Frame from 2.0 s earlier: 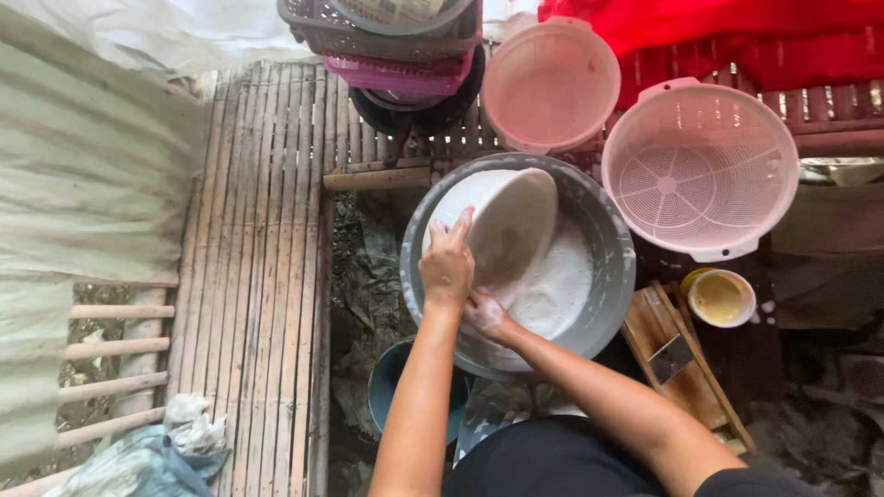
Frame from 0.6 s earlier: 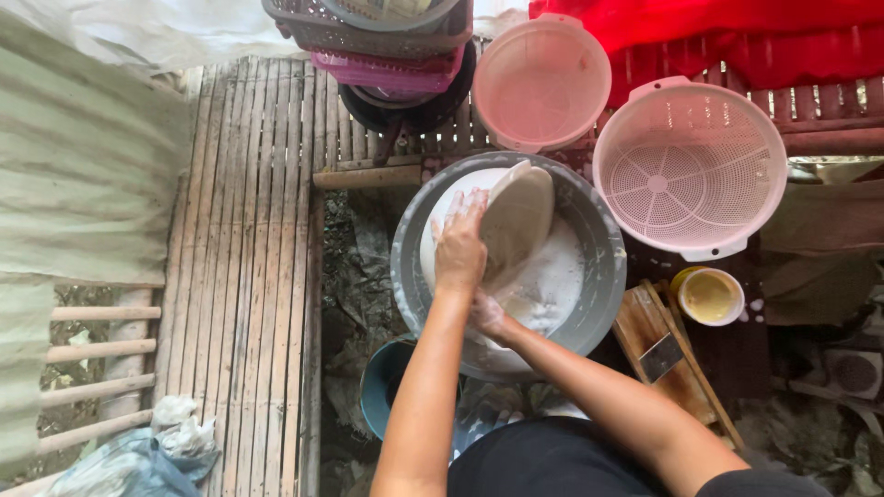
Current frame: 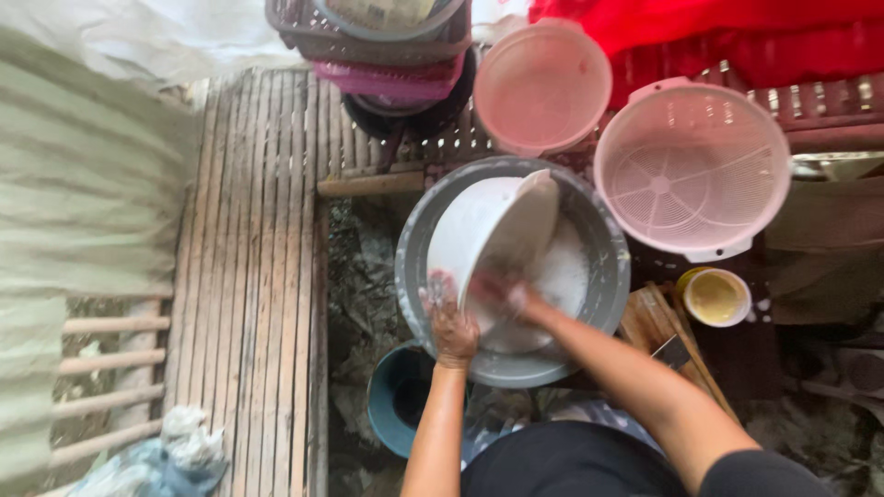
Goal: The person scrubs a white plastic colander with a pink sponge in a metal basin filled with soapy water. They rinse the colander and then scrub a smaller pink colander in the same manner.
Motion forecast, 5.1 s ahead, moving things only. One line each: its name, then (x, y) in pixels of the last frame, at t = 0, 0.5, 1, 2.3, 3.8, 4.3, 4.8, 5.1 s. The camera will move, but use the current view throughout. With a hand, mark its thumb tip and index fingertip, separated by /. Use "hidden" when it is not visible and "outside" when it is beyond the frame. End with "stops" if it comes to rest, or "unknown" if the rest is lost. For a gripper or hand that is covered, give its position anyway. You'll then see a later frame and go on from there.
white plastic colander: (493, 243) (484, 235) (478, 242) (499, 262) (500, 264) stops
pink scrubbing sponge: (486, 286) (505, 251) (487, 284) (509, 241) (466, 283) (469, 279) (468, 280) (496, 230)
left hand: (466, 303)/(448, 268) (459, 242)/(472, 202) (452, 245)/(465, 205) (439, 302)/(428, 280) (439, 300)/(415, 274) (441, 301)/(417, 274) (441, 300)/(419, 279) (442, 304)/(420, 281)
right hand: (487, 296)/(472, 281) (506, 275)/(498, 260) (486, 297)/(486, 280) (507, 266)/(517, 240) (476, 292)/(471, 271) (481, 287)/(473, 271) (486, 287)/(480, 269) (495, 249)/(498, 231)

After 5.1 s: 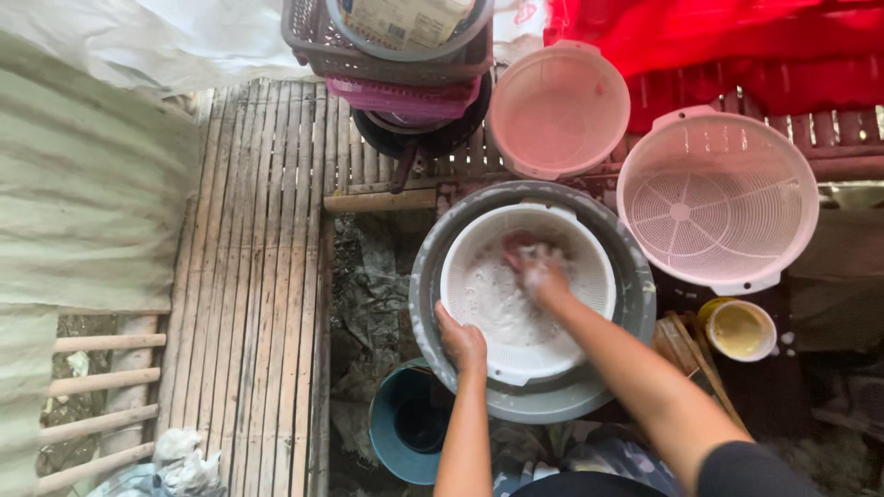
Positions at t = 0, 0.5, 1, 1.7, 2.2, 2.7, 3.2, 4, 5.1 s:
pink scrubbing sponge: (518, 251) (531, 260) (520, 261) (489, 306) (490, 300) (479, 293) (494, 300) (499, 266) (586, 207)
left hand: (461, 327)/(439, 302) (457, 324)/(437, 298) (456, 323)/(435, 298) (453, 323)/(431, 298) (454, 325)/(434, 300) (452, 321)/(429, 297) (456, 324)/(432, 298) (460, 321)/(438, 298) (561, 355)/(562, 345)
right hand: (516, 271)/(520, 252) (525, 282)/(526, 258) (525, 280)/(522, 261) (493, 314)/(488, 297) (497, 313)/(482, 292) (489, 308)/(478, 289) (501, 301)/(498, 289) (500, 279)/(497, 265) (568, 233)/(592, 189)

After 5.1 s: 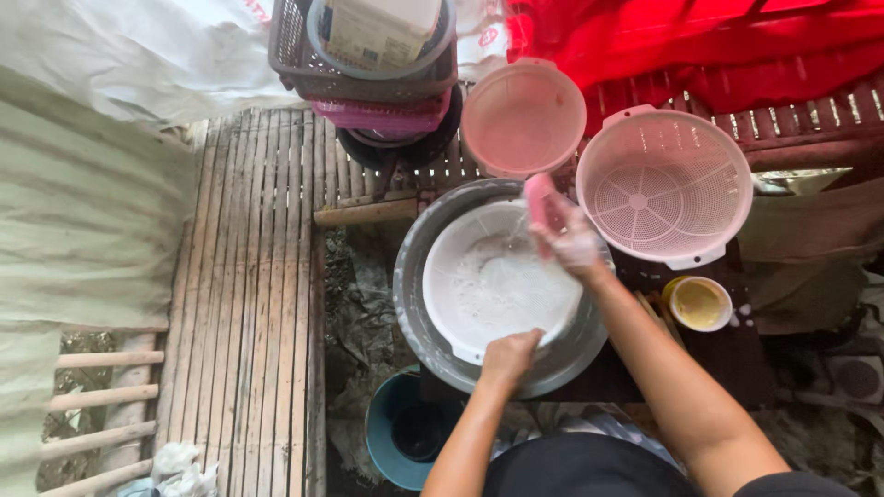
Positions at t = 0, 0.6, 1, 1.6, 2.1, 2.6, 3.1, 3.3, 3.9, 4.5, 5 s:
white plastic colander: (500, 282) (437, 276) (464, 244) (484, 262) (489, 242) (480, 219) (472, 244) (461, 238) (474, 236) (517, 222) (511, 216)
pink scrubbing sponge: (541, 206) (545, 301) (541, 337) (541, 337) (541, 337) (547, 316) (552, 300) (569, 255) (466, 278) (460, 226) (455, 226)
left hand: (535, 346)/(537, 337) (363, 323)/(377, 311) (430, 304)/(406, 292) (414, 308)/(426, 296) (390, 307)/(396, 273) (461, 306)/(467, 308) (439, 319)/(419, 297) (434, 316)/(412, 293) (433, 320)/(423, 299) (460, 305)/(460, 288) (466, 308)/(473, 315)
right hand: (530, 230)/(550, 191) (541, 275)/(549, 270) (572, 256)/(544, 252) (573, 263)/(546, 267) (519, 310)/(520, 300) (512, 319)/(503, 303) (538, 326)/(536, 292) (551, 279)/(554, 258) (481, 307)/(458, 291) (475, 264)/(457, 236) (466, 291)/(450, 247)

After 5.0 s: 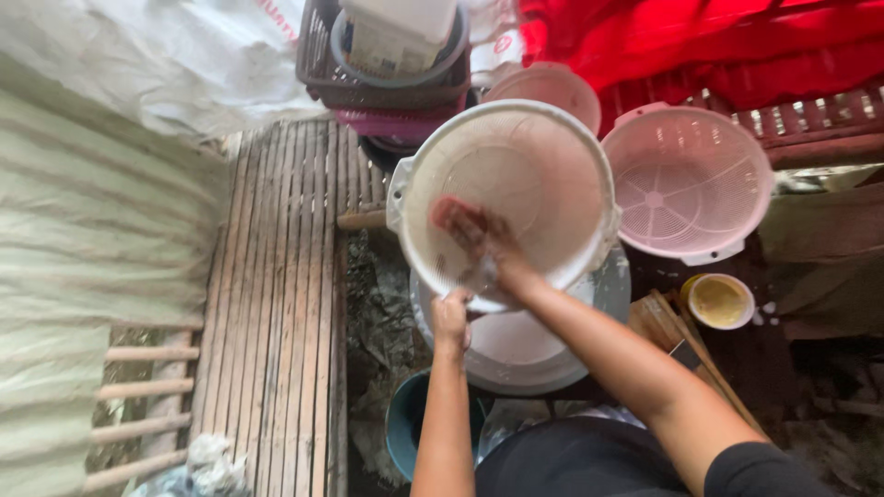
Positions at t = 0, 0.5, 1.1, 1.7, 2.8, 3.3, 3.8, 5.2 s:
white plastic colander: (504, 204) (498, 212) (520, 236) (516, 258) (475, 253) (480, 258) (486, 287) (487, 261)
pink scrubbing sponge: (450, 214) (449, 261) (446, 199) (487, 169) (553, 252) (559, 276) (480, 220) (552, 267)
left hand: (464, 293)/(471, 300) (457, 294)/(457, 285) (461, 302)/(458, 281) (459, 312)/(432, 269) (431, 294)/(404, 265) (434, 303)/(415, 298) (439, 287)/(433, 254) (432, 286)/(428, 278)
right hand: (463, 275)/(446, 234) (463, 287)/(448, 261) (459, 234)/(440, 210) (493, 200)/(470, 187) (531, 280)/(551, 243) (545, 293)/(567, 262) (469, 262)/(465, 229) (531, 290)/(548, 256)

